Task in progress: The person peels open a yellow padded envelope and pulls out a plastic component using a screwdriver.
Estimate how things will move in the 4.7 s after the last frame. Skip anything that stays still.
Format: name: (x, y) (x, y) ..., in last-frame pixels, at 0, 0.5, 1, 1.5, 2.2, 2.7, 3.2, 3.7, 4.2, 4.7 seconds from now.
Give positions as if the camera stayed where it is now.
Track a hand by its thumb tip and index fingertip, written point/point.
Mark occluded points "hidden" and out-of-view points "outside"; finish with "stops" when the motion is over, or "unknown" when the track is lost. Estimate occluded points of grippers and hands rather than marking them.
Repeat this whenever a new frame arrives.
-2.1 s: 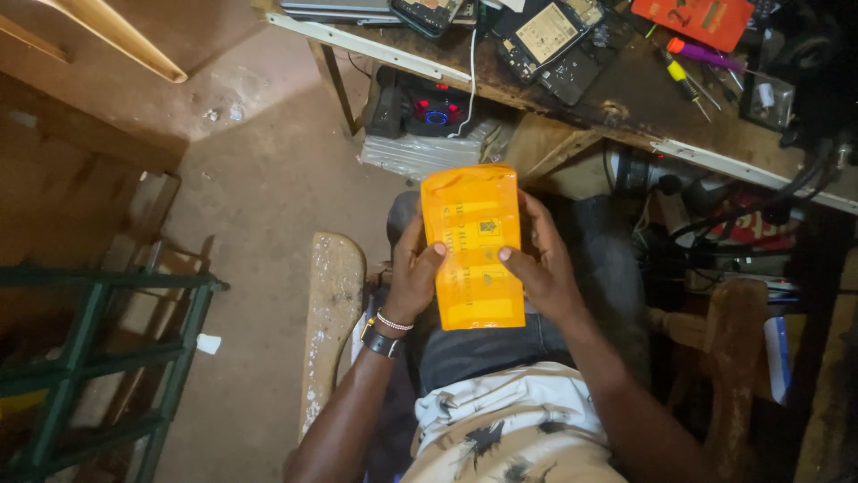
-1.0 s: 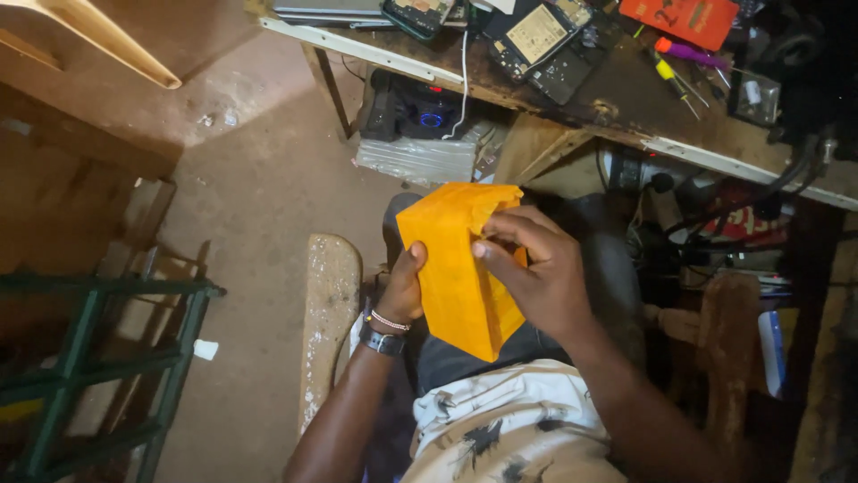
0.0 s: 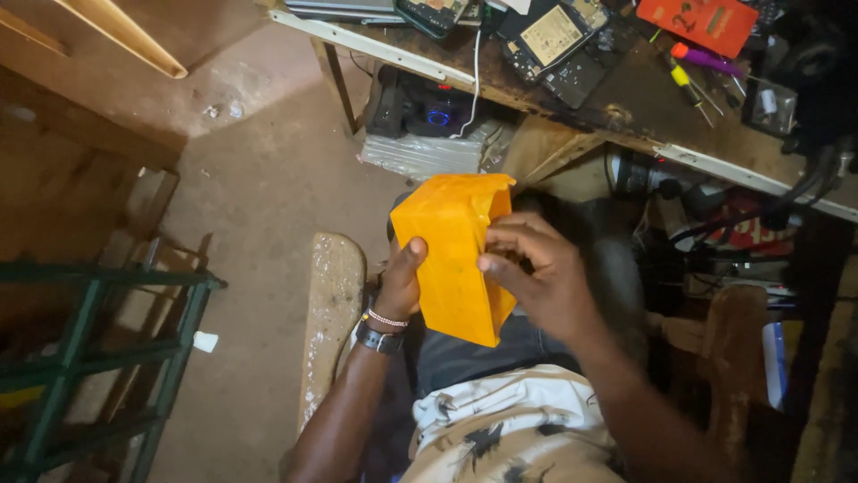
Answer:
yellow padded envelope: (456, 256) (462, 253) (447, 250) (447, 243) (449, 257) (450, 246) (445, 251) (449, 248) (472, 242) (442, 226)
left hand: (418, 234)/(442, 201) (434, 239)/(444, 187) (407, 226)/(431, 190) (412, 227)/(419, 187) (397, 227)/(430, 202) (401, 220)/(429, 185) (394, 217)/(433, 195) (396, 216)/(437, 195) (455, 254)/(473, 219) (425, 250)/(435, 200)
right hand: (484, 252)/(484, 235) (491, 257)/(509, 280) (474, 275)/(479, 270) (476, 267)/(477, 274) (451, 299)/(460, 276) (480, 278)/(490, 289) (488, 280)/(477, 274) (475, 296)/(473, 302) (518, 266)/(518, 281) (486, 274)/(489, 258)

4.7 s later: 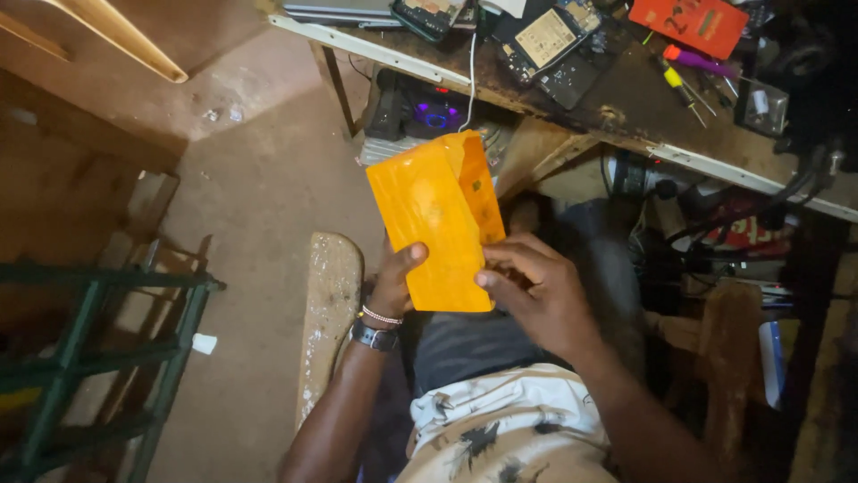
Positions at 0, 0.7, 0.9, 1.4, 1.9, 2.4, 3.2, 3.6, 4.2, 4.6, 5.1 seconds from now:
yellow padded envelope: (438, 223) (421, 213) (421, 213) (411, 202) (401, 198) (412, 200) (430, 206) (424, 203) (426, 204) (430, 206) (410, 201)
left hand: (421, 247)/(431, 198) (410, 241)/(409, 185) (410, 240)/(402, 181) (390, 223)/(395, 177) (363, 224)/(387, 181) (366, 220)/(399, 181) (384, 210)/(416, 189) (371, 207)/(410, 183) (377, 204)/(409, 186) (376, 209)/(412, 187) (356, 203)/(390, 176)
right hand: (481, 270)/(485, 254) (473, 264)/(470, 266) (474, 279)/(472, 277) (482, 277)/(481, 283) (449, 293)/(444, 271) (454, 291)/(456, 285) (455, 296)/(459, 293) (463, 288)/(456, 272) (467, 283)/(467, 286) (471, 286)/(467, 284) (465, 277)/(465, 275)

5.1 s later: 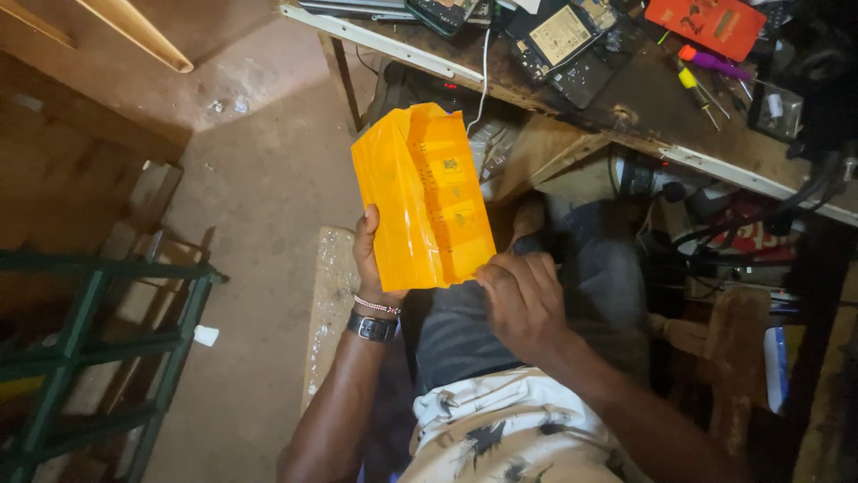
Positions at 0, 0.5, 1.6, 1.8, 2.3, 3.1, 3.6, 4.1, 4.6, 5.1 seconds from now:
left hand: (368, 201)/(403, 174) (369, 205)/(405, 180) (369, 205)/(408, 179) (361, 204)/(392, 177) (377, 207)/(420, 182) (368, 221)/(400, 192) (373, 225)/(403, 196) (366, 223)/(395, 190) (387, 239)/(392, 183) (392, 236)/(371, 183)
right hand: (477, 278)/(478, 276) (487, 283)/(484, 264) (495, 287)/(493, 282) (504, 296)/(499, 296) (484, 298)/(480, 301) (482, 271)/(484, 274) (453, 297)/(463, 280) (456, 280)/(456, 279) (469, 280)/(486, 275) (464, 271)/(460, 267)

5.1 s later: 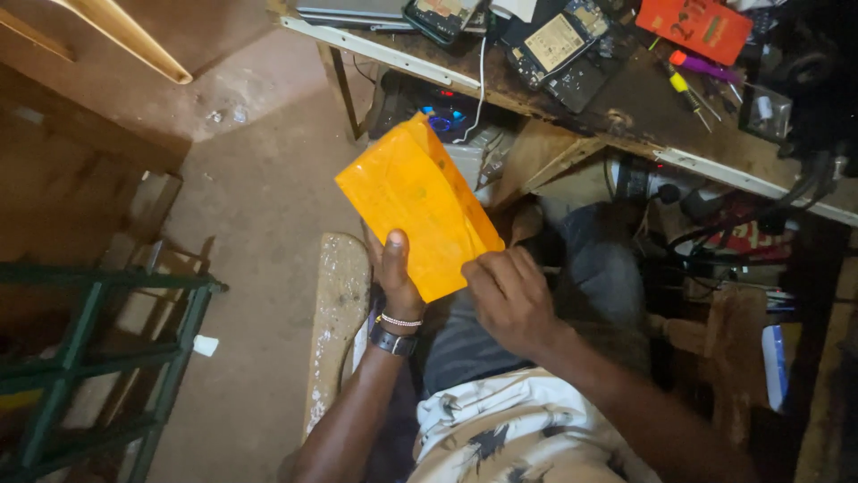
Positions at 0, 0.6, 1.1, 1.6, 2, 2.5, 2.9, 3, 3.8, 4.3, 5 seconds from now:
yellow padded envelope: (420, 208) (475, 272) (484, 283) (491, 283) (487, 279) (492, 287) (485, 296) (486, 298) (501, 302) (484, 301) (434, 253)
yellow and black screwdriver: (685, 94) (685, 94) (685, 94) (685, 94) (685, 94) (685, 94) (685, 94) (685, 94) (685, 94) (691, 83) (713, 122)
left hand: (393, 239)/(371, 187) (423, 235)/(475, 223) (437, 245)/(475, 247) (448, 247)/(482, 249) (438, 245)/(480, 244) (440, 255)/(478, 254) (444, 257)/(476, 264) (446, 257)/(478, 267) (467, 253)/(496, 263) (436, 264)/(467, 264) (378, 222)/(447, 211)
right hand: (465, 270)/(461, 267) (499, 201)/(493, 166) (511, 197)/(499, 186) (529, 191)/(519, 180) (537, 194)/(537, 186) (549, 190)/(543, 206) (529, 226)/(514, 192) (523, 221)/(507, 204) (525, 238)/(522, 233) (640, 117)/(646, 95) (679, 129)/(675, 117)

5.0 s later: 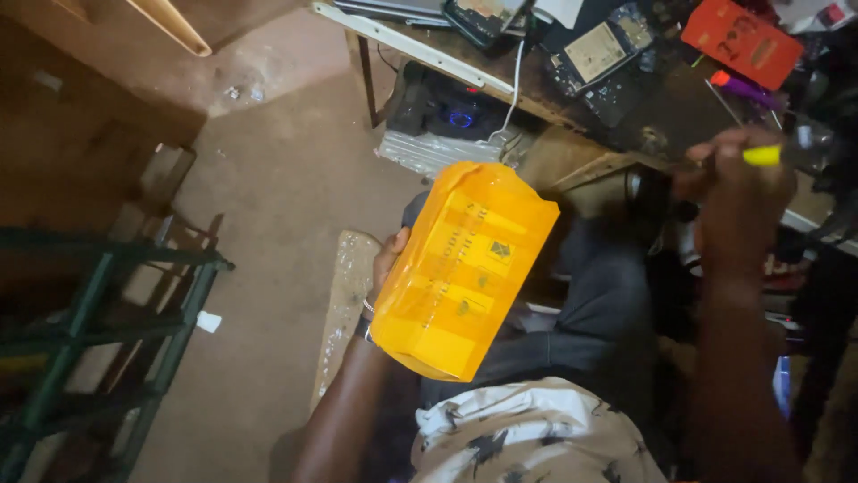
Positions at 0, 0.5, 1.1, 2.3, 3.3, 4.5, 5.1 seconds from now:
yellow padded envelope: (463, 272) (465, 295) (501, 307) (335, 367) (334, 372) (329, 381) (327, 376)
yellow and black screwdriver: (761, 156) (515, 240) (607, 294) (378, 313) (379, 297) (315, 298) (330, 288)
left hand: (408, 236)/(479, 229) (414, 259)/(460, 251) (458, 266)/(496, 269) (279, 314)/(311, 303) (300, 321)/(306, 321) stops
right hand: (724, 160)/(720, 145) (497, 262)/(466, 234) (630, 305)/(602, 276) (357, 292)/(361, 268) (355, 279)/(363, 265) (316, 297)/(323, 294) (327, 289)/(334, 287)

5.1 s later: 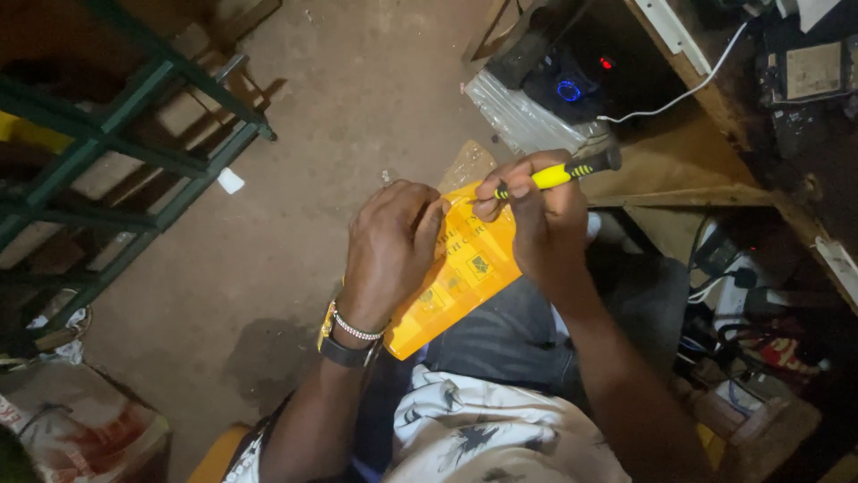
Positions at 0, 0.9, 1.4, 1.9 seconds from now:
yellow and black screwdriver: (550, 177) (555, 180) (535, 194) (559, 199)
right hand: (514, 180)/(507, 183) (524, 175)/(517, 183) (499, 187)/(500, 192) (527, 192)/(523, 189)

